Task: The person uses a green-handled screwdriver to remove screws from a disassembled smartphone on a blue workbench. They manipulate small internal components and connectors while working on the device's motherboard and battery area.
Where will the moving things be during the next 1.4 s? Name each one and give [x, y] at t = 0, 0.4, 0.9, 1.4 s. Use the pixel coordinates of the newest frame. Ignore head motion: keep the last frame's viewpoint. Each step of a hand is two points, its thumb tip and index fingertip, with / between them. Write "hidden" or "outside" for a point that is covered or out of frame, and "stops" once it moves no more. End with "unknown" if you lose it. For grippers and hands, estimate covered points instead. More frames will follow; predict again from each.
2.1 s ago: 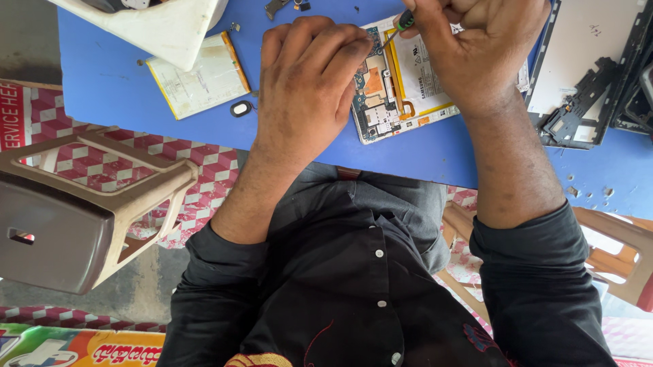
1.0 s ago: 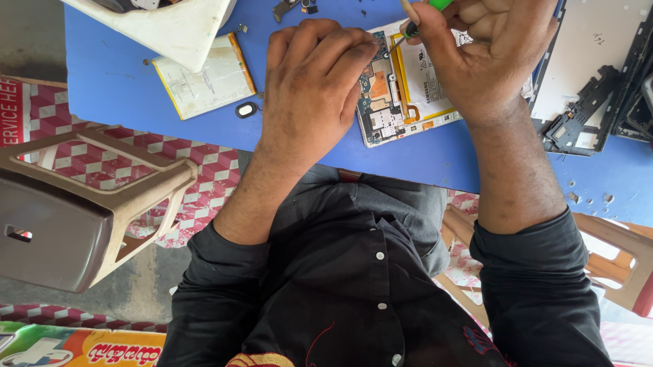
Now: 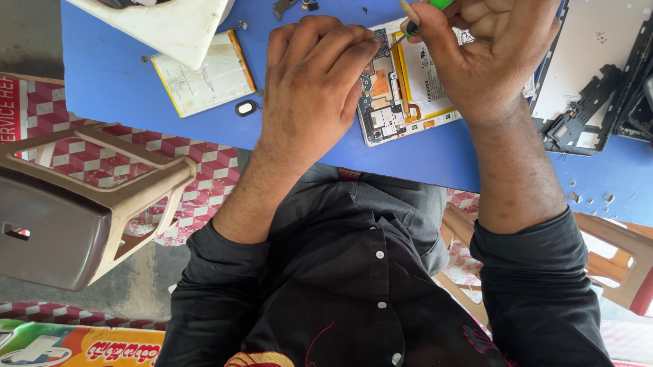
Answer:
green-handled screwdriver: [438, 4] [439, 3] [427, 11] [409, 26]
right hand: [429, 3]/outside [427, 1]/outside [406, 35]/outside [391, 44]/[423, 0]

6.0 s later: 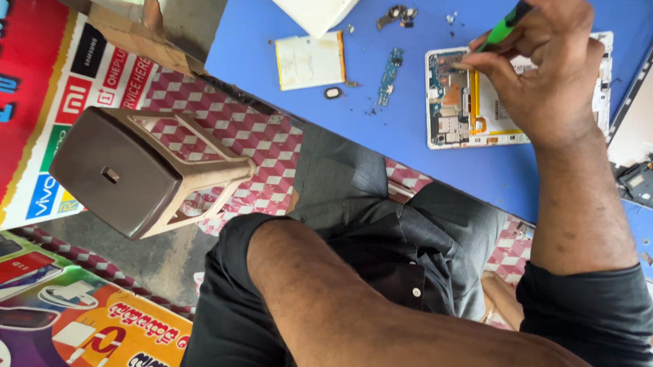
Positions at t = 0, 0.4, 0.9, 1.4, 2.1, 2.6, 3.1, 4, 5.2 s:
green-handled screwdriver: [500, 32] [506, 19] [510, 20] [510, 22] [497, 37] [483, 48] [513, 24] outside outside
left hand: outside outside outside outside [314, 325]/[329, 298] [313, 225]/[316, 221] [330, 156]/[327, 160] [411, 183]/[398, 180] [451, 98]/[456, 76]
right hand: [472, 51]/[526, 2] [478, 47]/outside [484, 50]/outside [489, 53]/outside [476, 61]/outside [471, 70]/[503, 22] [485, 48]/outside outside outside

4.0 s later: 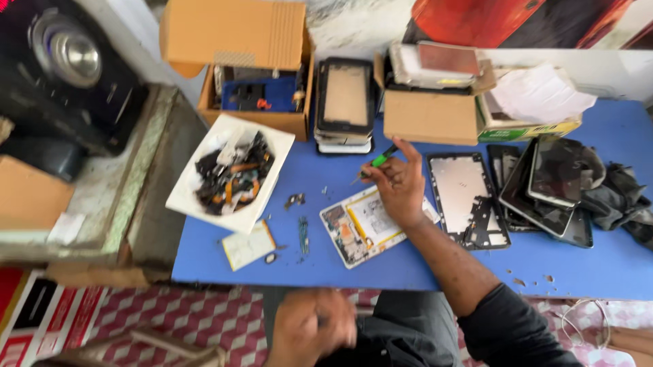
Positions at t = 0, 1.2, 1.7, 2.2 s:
green-handled screwdriver: [380, 160] [345, 165] [351, 166] hidden
left hand: [347, 301]/[338, 303] [345, 236]/[343, 223] [344, 239]/[343, 227] [360, 251]/[337, 232]
right hand: [368, 162]/[394, 129] [325, 142]/[327, 135] [330, 128]/[328, 139] unknown

